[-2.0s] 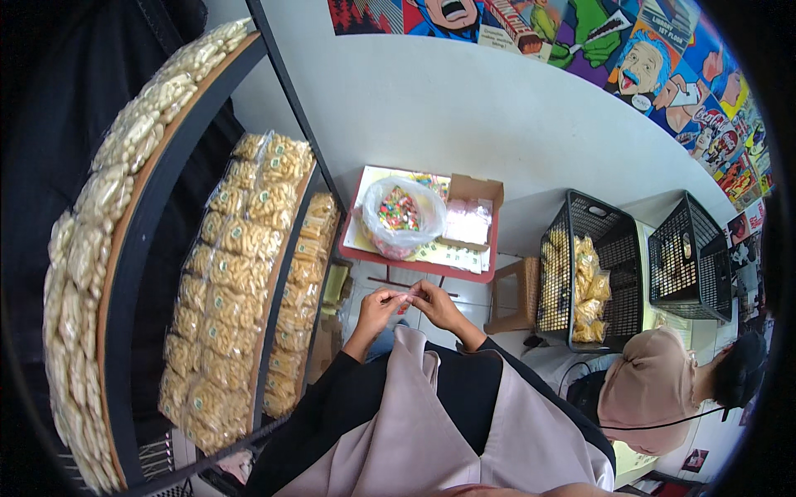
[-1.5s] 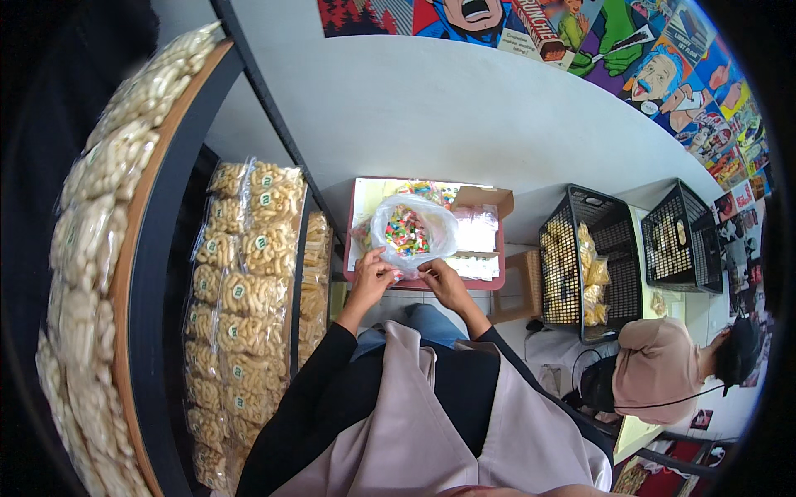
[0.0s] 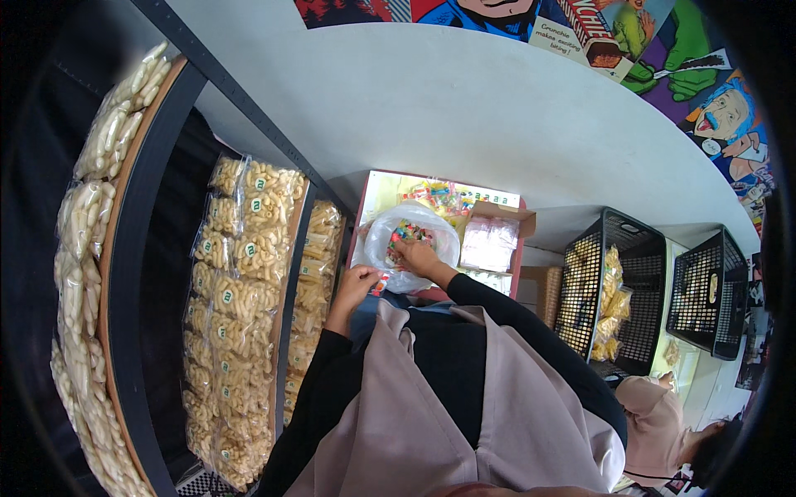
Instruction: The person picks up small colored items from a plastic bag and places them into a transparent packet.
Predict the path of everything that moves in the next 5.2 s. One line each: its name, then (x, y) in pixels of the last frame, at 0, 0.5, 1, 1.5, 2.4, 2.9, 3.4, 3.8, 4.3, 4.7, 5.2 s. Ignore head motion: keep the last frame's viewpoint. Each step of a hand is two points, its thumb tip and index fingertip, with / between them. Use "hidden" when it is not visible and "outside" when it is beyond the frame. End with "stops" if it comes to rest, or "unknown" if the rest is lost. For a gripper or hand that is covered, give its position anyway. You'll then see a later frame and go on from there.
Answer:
small transparent packet: (378, 283) (397, 264) (409, 263) (412, 261) (419, 260) (419, 261) (417, 262) (417, 255) (418, 252) (419, 258) (417, 260)
small colorful candies: (399, 244) (428, 236) (444, 231) (437, 232) (425, 238) hidden hidden hidden hidden hidden hidden
left hand: (380, 274)/(380, 274) (401, 254)/(402, 253) (417, 252)/(416, 251) (420, 255)/(416, 252) (428, 254)/(427, 251) (426, 250)/(429, 253) (423, 244)/(431, 248) (419, 238)/(428, 241) (421, 241)/(423, 240) (421, 252)/(418, 252) (417, 250)/(418, 250)
right hand: (398, 260)/(398, 249) (431, 236)/(431, 230) (444, 231)/(443, 224) (437, 232)/(442, 230) (428, 235)/(443, 241) (431, 237)/(439, 240) (431, 245)/(434, 244) (429, 247)/(430, 241) (436, 243)/(438, 232) (433, 252)/(432, 238) (435, 254)/(432, 243)

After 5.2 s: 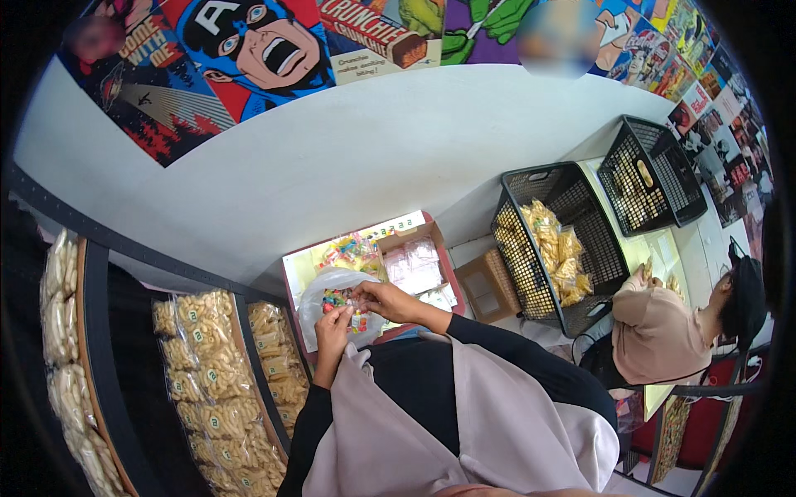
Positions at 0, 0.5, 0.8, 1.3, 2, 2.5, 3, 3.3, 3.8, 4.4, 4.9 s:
small transparent packet: (357, 316) (350, 248) (348, 247) (348, 247) hidden hidden hidden hidden hidden hidden hidden
left hand: (349, 309)/(351, 307) (336, 317)/(338, 309) (333, 330)/(335, 323) (346, 344)/(344, 332) (354, 354)/(347, 341) (345, 321)/(343, 315) (364, 348)/(360, 339) (374, 351)/(370, 342) (405, 293)/(403, 286) (392, 280)/(392, 268) (468, 278)/(466, 270)
right hand: (365, 304)/(358, 297) (363, 242)/(358, 235) (386, 262)/(383, 256) (401, 300)/(400, 297) (401, 309)/(397, 304) (432, 314)/(430, 307) (445, 359)/(444, 351) (446, 369)/(445, 361) (485, 309)/(483, 301) (521, 270)/(518, 266) (501, 270)/(494, 255)

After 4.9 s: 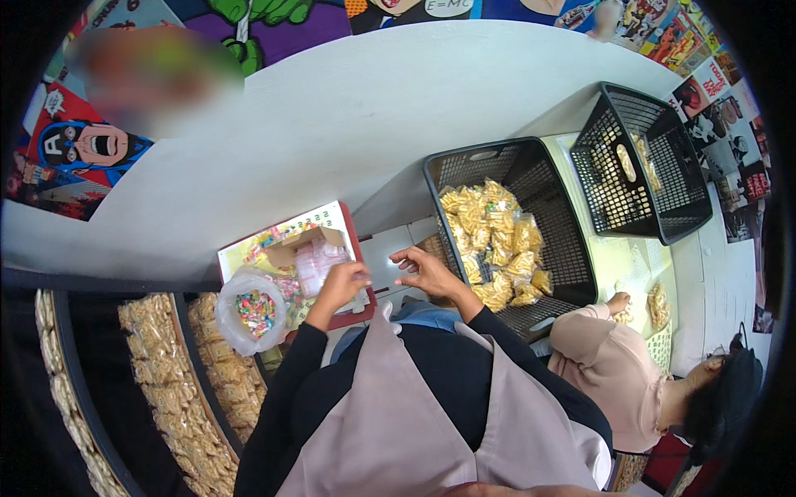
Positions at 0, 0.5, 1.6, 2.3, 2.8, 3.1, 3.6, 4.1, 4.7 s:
white plastic bag of colorful candies: (254, 312) (254, 312) (254, 312) (238, 310) (226, 312) stops
small transparent packet: (377, 276) (393, 258) (349, 290) (293, 311) (271, 328) (256, 324) (242, 321) (242, 313) (250, 306)
small colorful candies: hidden hidden hidden hidden hidden hidden hidden (274, 291) (245, 292)
left hand: (367, 283)/(365, 274) (384, 256)/(384, 253) (347, 285)/(343, 283) (286, 313)/(278, 297) (267, 329)/(271, 326) (258, 320)/(259, 318) (243, 319)/(245, 318) (239, 307)/(245, 305) (249, 306)/(249, 304)
right hand: (401, 277)/(396, 259) (400, 255)/(397, 241) (354, 284)/(358, 279) (297, 306)/(299, 303) (272, 322)/(273, 319) (270, 296)/(270, 291) (274, 289)/(273, 284) (274, 294)/(273, 289) (245, 293)/(246, 284)

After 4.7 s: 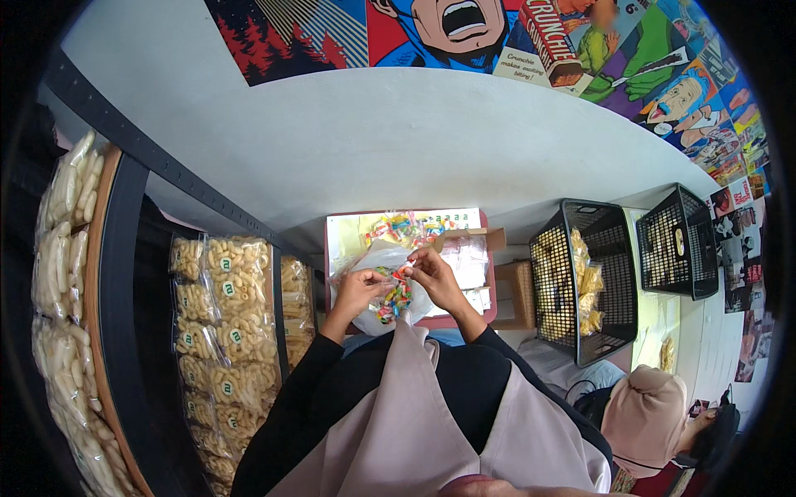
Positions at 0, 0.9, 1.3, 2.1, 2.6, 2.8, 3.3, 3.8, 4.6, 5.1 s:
small transparent packet: (388, 287) (394, 307) (395, 315) (360, 311) (352, 315) (348, 317) (361, 296) (382, 294) (394, 299) (394, 297)
small colorful candies: (405, 270) (402, 293) hidden hidden hidden hidden hidden hidden hidden hidden
small colorful candies: hidden hidden hidden hidden hidden (364, 305) (396, 270) (406, 268) hidden hidden
left hand: (389, 286)/(385, 285) (397, 303)/(399, 300) (396, 309)/(397, 306) (363, 305)/(360, 304) (355, 308)/(351, 310) (348, 307)/(344, 305) (364, 285)/(368, 285) (387, 283)/(388, 281) (396, 283)/(401, 281) (398, 283)/(401, 283)
right hand: (407, 271)/(409, 262) (406, 294)/(407, 287) (404, 305)/(406, 301) (395, 294)/(388, 286) (366, 313)/(360, 300) (366, 317)/(362, 305) (395, 271)/(397, 266) (413, 267)/(410, 261) (403, 282)/(403, 278) (406, 285)/(409, 274)

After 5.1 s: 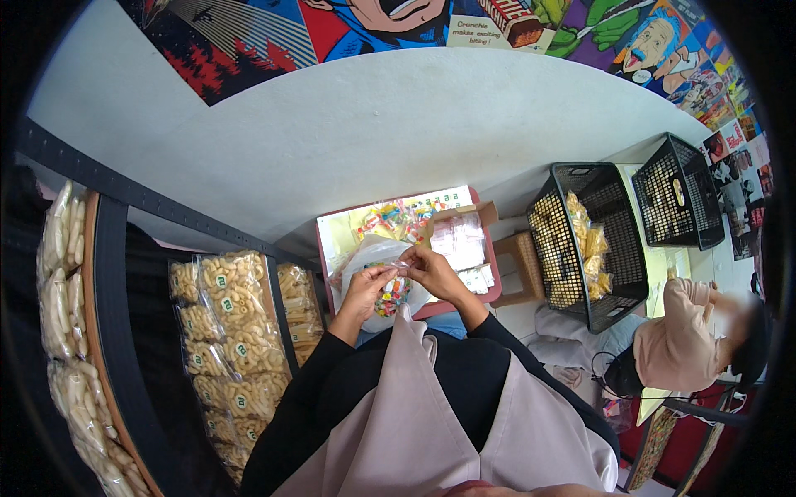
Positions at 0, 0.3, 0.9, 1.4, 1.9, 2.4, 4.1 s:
small transparent packet: (393, 287) (395, 285) (405, 290) (415, 291) (395, 224) hidden hidden
left hand: (395, 273)/(399, 272) (395, 272)/(398, 269) (408, 279)/(407, 279) (417, 280)/(415, 280) (398, 229)/(396, 222) (431, 239)/(429, 228) (429, 217)/(420, 195)
right hand: (403, 273)/(405, 262) (404, 269)/(406, 259) (415, 280)/(416, 269) (424, 282)/(425, 270) (470, 267)/(469, 259) (512, 266)/(510, 259) (482, 282)/(482, 267)

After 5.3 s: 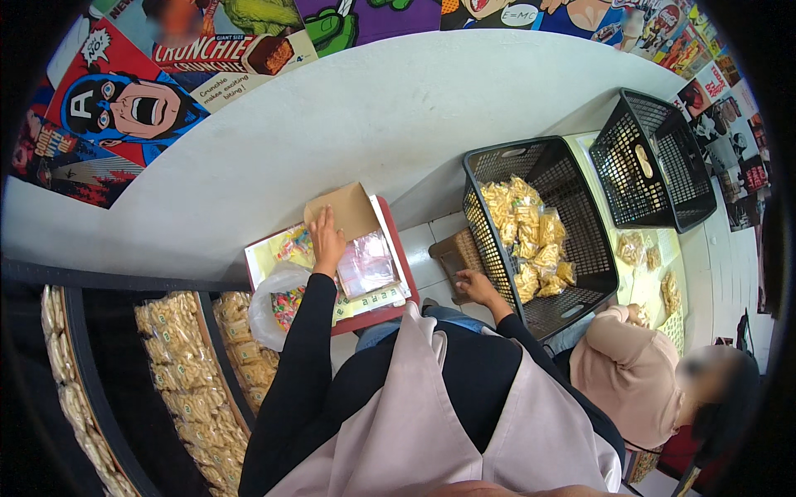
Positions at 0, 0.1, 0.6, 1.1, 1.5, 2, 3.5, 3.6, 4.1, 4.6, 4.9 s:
small transparent packet: hidden hidden hidden hidden hidden (362, 268) (363, 305) (354, 308) (262, 309) (270, 305) (275, 305)
left hand: (338, 231)/(329, 207) (338, 233)/(330, 210) (349, 264)/(337, 247) (351, 263)/(342, 256) (352, 257)/(349, 259) (363, 261)/(368, 261) (364, 310)/(364, 305) (353, 312)/(353, 306) (264, 305)/(263, 305) (275, 310)/(275, 310) (277, 309)/(279, 304)
right hand: (458, 285)/(458, 274) (460, 285)/(460, 275) (464, 287)/(465, 277) (469, 287)/(469, 277) (460, 288)/(460, 277) (403, 295)/(402, 283) (363, 302)/(366, 299) (351, 302)/(355, 300) (309, 299)/(304, 293) (299, 284)/(296, 275) (301, 294)/(295, 286)

